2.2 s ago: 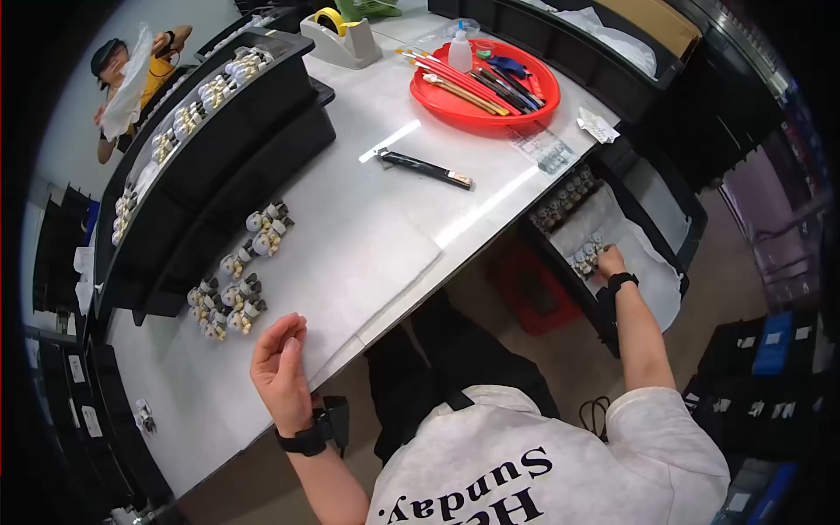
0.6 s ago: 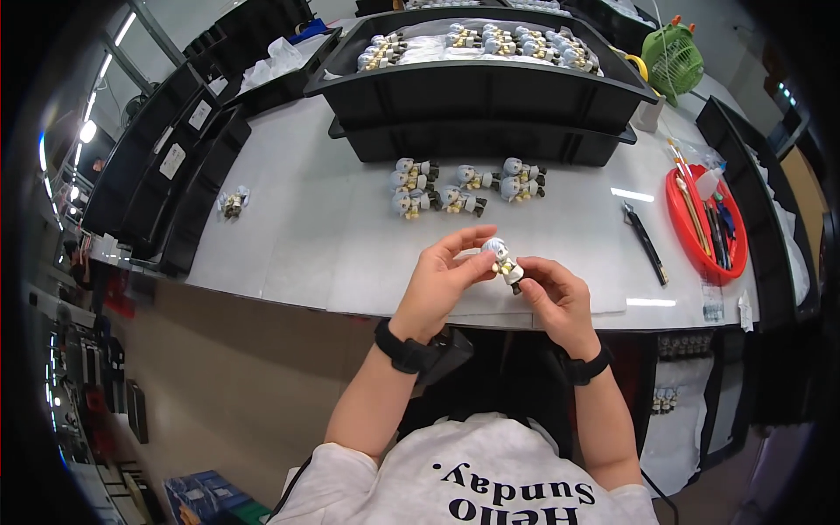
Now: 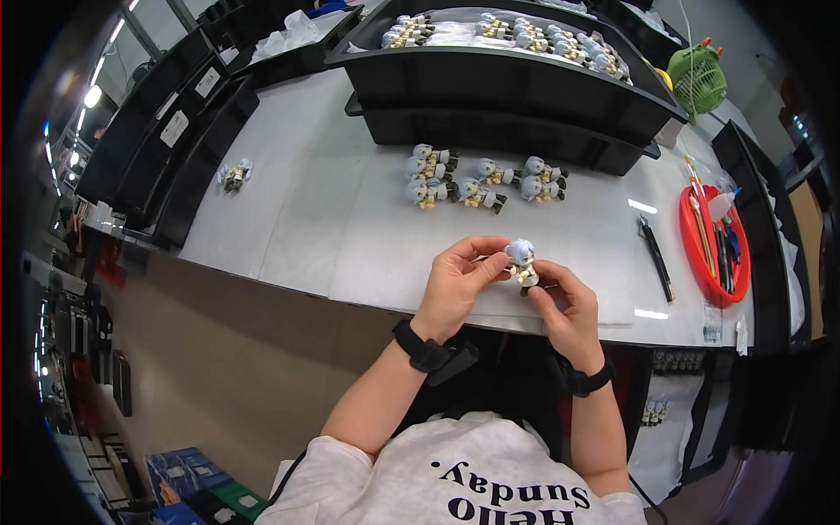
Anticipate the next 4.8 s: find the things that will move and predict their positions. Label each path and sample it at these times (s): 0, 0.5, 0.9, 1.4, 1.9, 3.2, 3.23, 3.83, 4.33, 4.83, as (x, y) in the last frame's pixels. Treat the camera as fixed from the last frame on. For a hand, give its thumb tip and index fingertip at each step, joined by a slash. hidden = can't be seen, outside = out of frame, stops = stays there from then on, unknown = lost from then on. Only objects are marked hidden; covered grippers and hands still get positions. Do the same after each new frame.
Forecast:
blue-haired figurine: (522, 265) (522, 262) (530, 264) (521, 266) (521, 267) (520, 284) (517, 285) (705, 355) (665, 413) (673, 413)
left hand: (503, 257)/(507, 240) (500, 251)/(506, 239) (506, 254)/(515, 239) (502, 257)/(506, 237) (502, 259)/(509, 238) (503, 291)/(519, 265) (501, 290)/(515, 265) (472, 267)/(484, 243) (474, 261)/(482, 238) (508, 277)/(519, 265)
right hand: (533, 291)/(533, 265) (536, 288)/(537, 262) (530, 296)/(544, 257) (534, 297)/(548, 255) (531, 298)/(548, 254) (537, 291)/(538, 265) (534, 292)/(535, 265) (690, 361)/(703, 352) (665, 418)/(673, 410) (702, 392)/(711, 385)

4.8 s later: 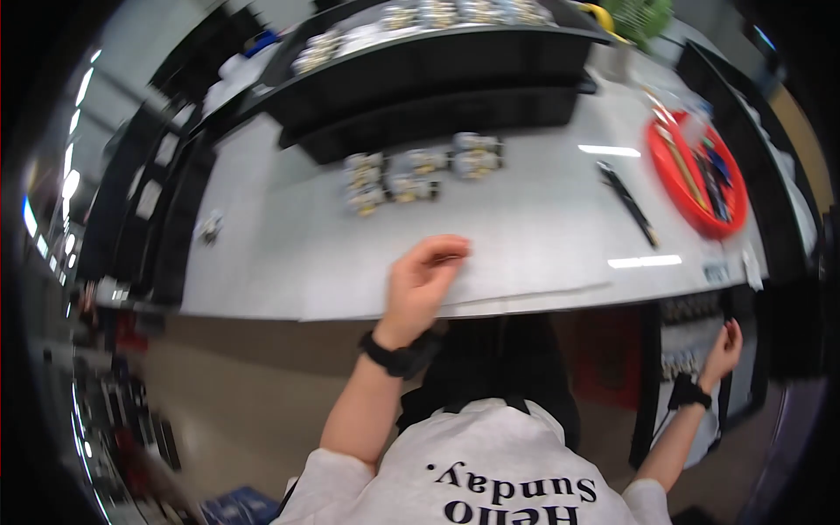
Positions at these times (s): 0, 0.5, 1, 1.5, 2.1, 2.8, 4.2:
blue-haired figurine: (415, 190) (417, 200) (419, 209) (475, 251) (460, 259) (463, 258) (483, 267)
left hand: (456, 264)/(463, 250) (443, 214)/(450, 176) (416, 227)/(428, 197) (451, 252)/(455, 226) (451, 247)/(460, 232) (455, 251)/(469, 229) (468, 277)/(481, 237)
right hand: (721, 329)/(730, 319) (489, 275)/(482, 255) (483, 279)/(482, 254) (494, 271)/(493, 249) (494, 280)/(494, 257) (491, 288)/(508, 228) (510, 272)/(510, 252)

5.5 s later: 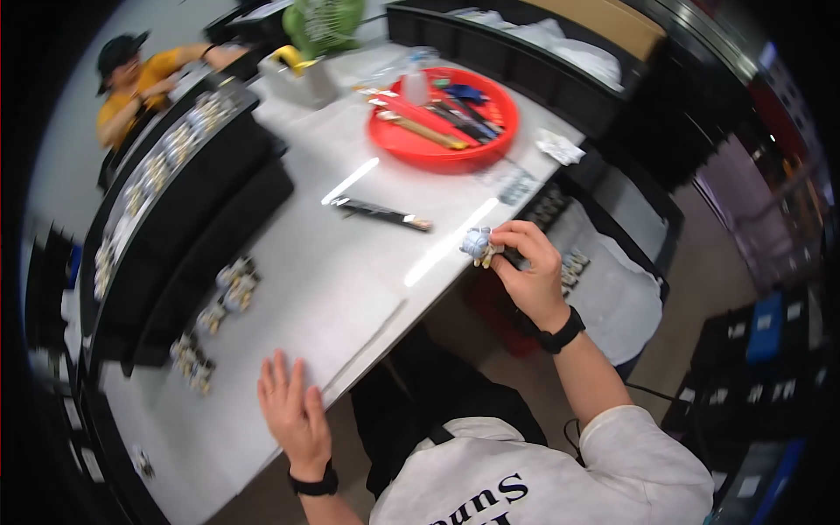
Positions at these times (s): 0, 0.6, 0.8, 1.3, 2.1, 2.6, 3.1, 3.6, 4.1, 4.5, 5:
blue-haired figurine: (482, 245) (592, 246) stops
blue-haired figurine: (213, 315) (213, 315) (213, 315) (213, 315) (214, 311) (214, 345) (277, 375) (281, 364) stops
left hand: (311, 388)/(298, 363) (310, 382)/(290, 360) (313, 382)/(289, 359) (350, 375)/(306, 339) (222, 317)/(211, 294) (223, 346)/(203, 327) (254, 369)/(257, 351) (259, 372)/(261, 354) (264, 377)/(264, 353) (269, 377)/(261, 353) (271, 377)/(261, 352)
right hand: (500, 254)/(500, 238) (591, 252)/(594, 245) (586, 250)/(587, 243) (601, 218)/(606, 201) (323, 407)/(290, 369) unknown

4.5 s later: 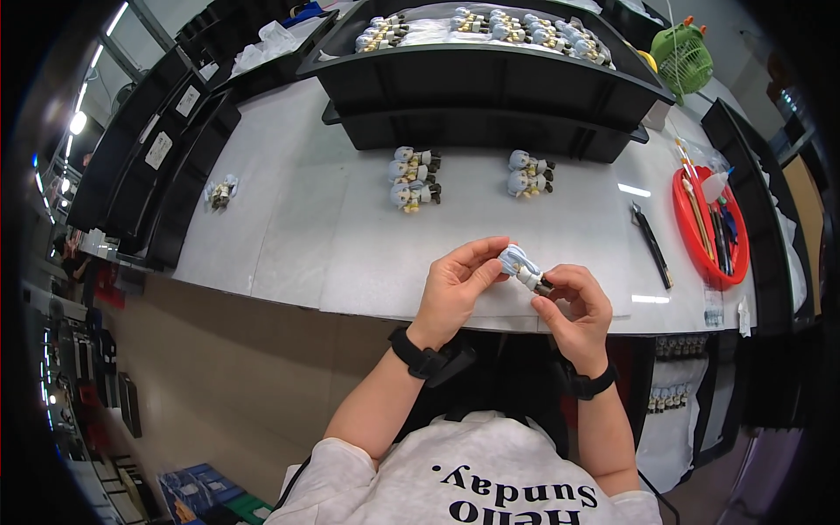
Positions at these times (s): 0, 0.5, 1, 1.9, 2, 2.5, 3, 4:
blue-haired figurine: (524, 269) (524, 268) (524, 271) (527, 271) (527, 270) (511, 278) (709, 353) (688, 392)
left hand: (499, 262)/(507, 239) (498, 264)/(509, 239) (499, 275)/(511, 240) (509, 279)/(520, 242) (508, 279)/(517, 241) (494, 275)/(498, 251) (466, 258)/(471, 240) (452, 256)/(454, 239)

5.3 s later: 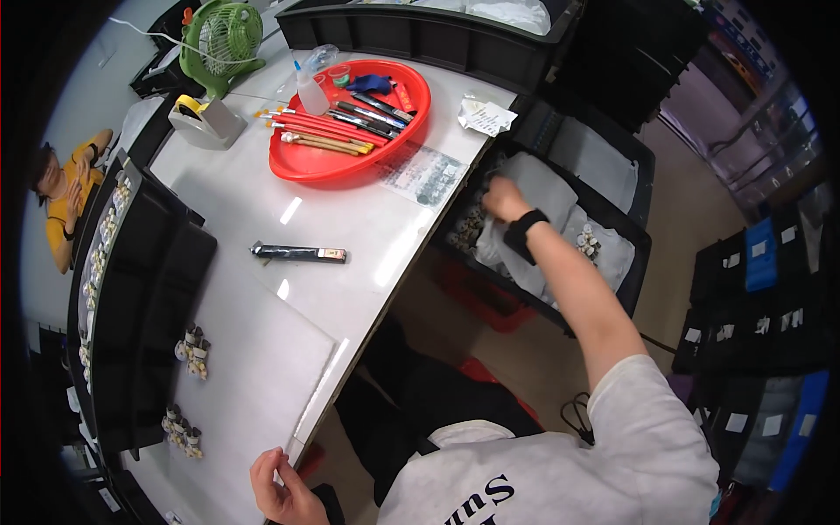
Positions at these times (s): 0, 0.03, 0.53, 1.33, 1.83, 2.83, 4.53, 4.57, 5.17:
white foam sheet: (532, 217) (526, 216) (513, 219) (511, 227) (512, 226) (517, 231) (502, 235) stops
left hand: (280, 463)/(274, 455) (279, 464)/(271, 457) (294, 459)/(294, 449) (479, 250)/(452, 243) (444, 248)/(438, 244) (416, 287)/(412, 284) unknown
right hand: (484, 193)/(486, 188) (472, 196)/(473, 192) (442, 192)/(443, 179) (521, 182)/(528, 158) (505, 183)/(496, 157) (527, 117)/(524, 108) (254, 439)/(233, 420) (253, 439)/(232, 422) (214, 361)/(182, 338)

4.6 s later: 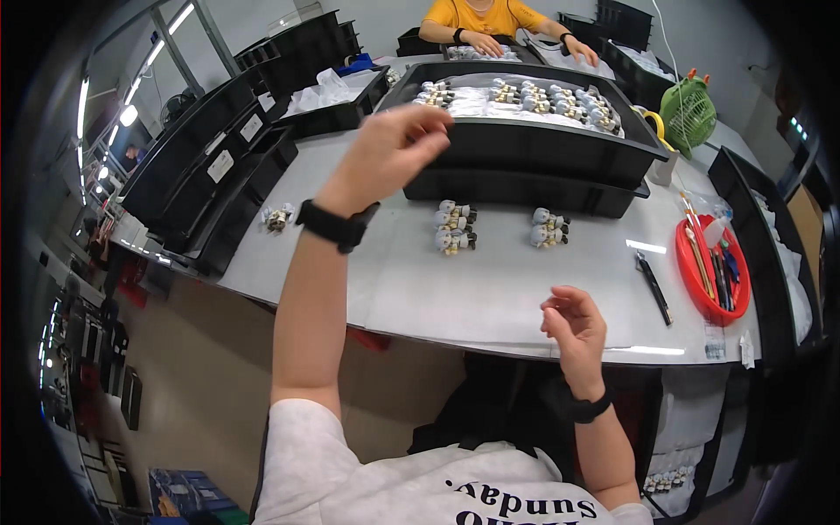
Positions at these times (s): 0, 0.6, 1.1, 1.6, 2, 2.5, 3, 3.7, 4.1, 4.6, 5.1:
blue-haired figurine: (455, 241) (466, 239) (497, 262) (491, 270) (491, 270) (491, 270) (491, 269) (491, 266) (474, 278) (512, 293) (530, 290)
blue-haired figurine: (454, 223) (468, 225) (501, 246) (493, 246) stops
blue-haired figurine: (457, 210) (469, 211) (504, 234) stops
pair of blue-haired figurines: (504, 94) (504, 94) (504, 94) (504, 94) (504, 94) (513, 92) (604, 248) (544, 265) stops
left hand: (445, 148)/(449, 127) (456, 265)/(470, 206) (489, 284)/(500, 225) (483, 118)/(483, 98) (495, 87)/(501, 71) (504, 97)/(509, 88) (573, 237)/(606, 223) (479, 279)/(484, 255) (468, 295)/(473, 277) (499, 282)/(501, 265) (509, 279)/(520, 269)
right hand: (554, 312)/(559, 289) (564, 251)/(564, 215) (556, 260)/(553, 226) (602, 331)/(606, 300) (601, 353)/(605, 330) (609, 347)/(611, 330) (610, 346)/(615, 327) (607, 336)/(612, 320) (597, 326)/(603, 310) (513, 316)/(531, 305) (532, 315)/(541, 303)

